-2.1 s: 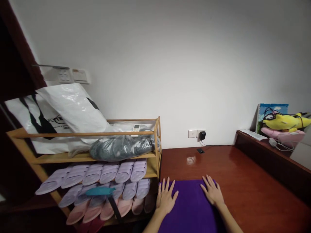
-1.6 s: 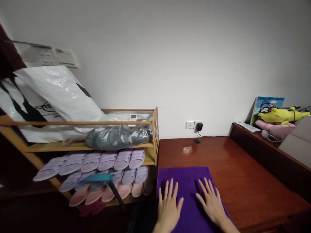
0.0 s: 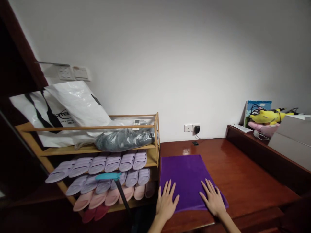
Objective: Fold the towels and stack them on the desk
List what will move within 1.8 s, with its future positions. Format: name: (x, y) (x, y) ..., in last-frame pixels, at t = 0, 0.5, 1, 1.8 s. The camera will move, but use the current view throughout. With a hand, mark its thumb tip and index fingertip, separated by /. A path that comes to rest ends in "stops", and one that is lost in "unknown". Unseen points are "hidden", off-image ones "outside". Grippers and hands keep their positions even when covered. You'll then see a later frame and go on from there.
purple towel: (187, 179) (187, 179) (185, 166) (179, 150)
left hand: (178, 196)/(176, 183) (177, 215)/(176, 199) (176, 200)/(174, 187) (173, 175)/(171, 167)
right hand: (201, 194)/(203, 182) (204, 210)/(204, 195) (199, 194)/(200, 182) (192, 172)/(193, 164)

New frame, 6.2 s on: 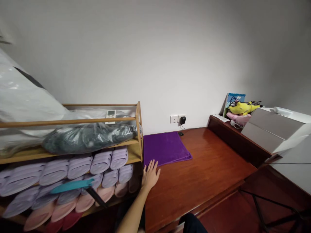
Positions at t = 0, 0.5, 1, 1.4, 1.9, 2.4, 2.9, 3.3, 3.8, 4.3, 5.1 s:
blue towel with white tag: hidden hidden (224, 149) (213, 151) (213, 143) (216, 137) (201, 174) (201, 176) (198, 188) (194, 183) (168, 194)
bundle of blue and gray towels: hidden hidden (210, 141) (204, 142) (210, 140) stops

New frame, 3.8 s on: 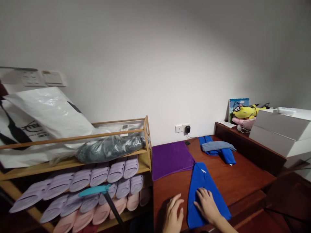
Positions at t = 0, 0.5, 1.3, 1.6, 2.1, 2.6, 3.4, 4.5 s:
blue towel with white tag: (205, 195) (202, 191) (176, 201) (175, 204) (180, 200) (188, 200) (192, 197) (197, 190)
left hand: (180, 207)/(184, 201) (192, 204)/(193, 193) (170, 222)/(177, 210) (167, 208)/(167, 197) (171, 203)/(170, 189) (176, 202)/(172, 189) (172, 209)/(171, 194) (163, 209)/(164, 199)
right hand: (195, 200)/(194, 191) (203, 197)/(204, 185) (185, 201)/(179, 193) (187, 196)/(185, 190) (191, 191)/(188, 182) (203, 196)/(201, 186) (203, 199)/(201, 187) (225, 178)/(225, 174)

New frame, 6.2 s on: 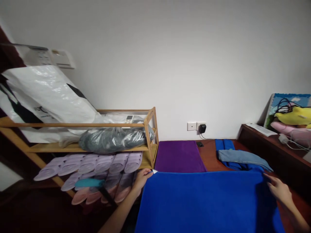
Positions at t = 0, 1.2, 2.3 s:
blue towel with white tag: (207, 203) (208, 214) (208, 214)
left hand: (154, 173)/(152, 174) (164, 231)/(165, 208) outside/(164, 210)
right hand: (269, 182)/(264, 175) (261, 223)/(259, 204) outside/(281, 218)

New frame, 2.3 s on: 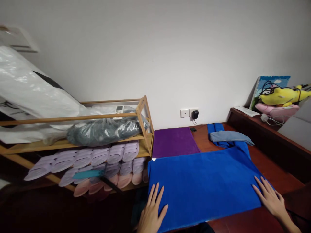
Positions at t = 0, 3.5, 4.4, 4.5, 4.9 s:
blue towel with white tag: (202, 185) (215, 185) (191, 181) (190, 181) (193, 191)
left hand: (164, 204)/(163, 186) (182, 144)/(181, 143) (127, 175)/(130, 165) (125, 174)/(128, 168) (115, 188)/(117, 186)
right hand: (258, 190)/(256, 178) (282, 194)/(271, 190) (271, 168)/(261, 159) (273, 168)/(260, 162) (284, 171)/(272, 172)

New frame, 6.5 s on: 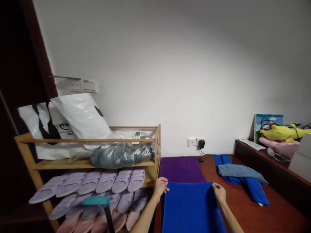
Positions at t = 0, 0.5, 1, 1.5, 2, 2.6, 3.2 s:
blue towel with white tag: (190, 208) (192, 219) stops
left hand: (170, 179)/(169, 179) (186, 198)/(187, 187) (181, 201)/(181, 188) unknown
right hand: (211, 180)/(212, 186) (190, 197)/(190, 187) (200, 198)/(203, 188) outside/(192, 223) outside/(209, 232) outside/(219, 221) (213, 228)/(216, 213)

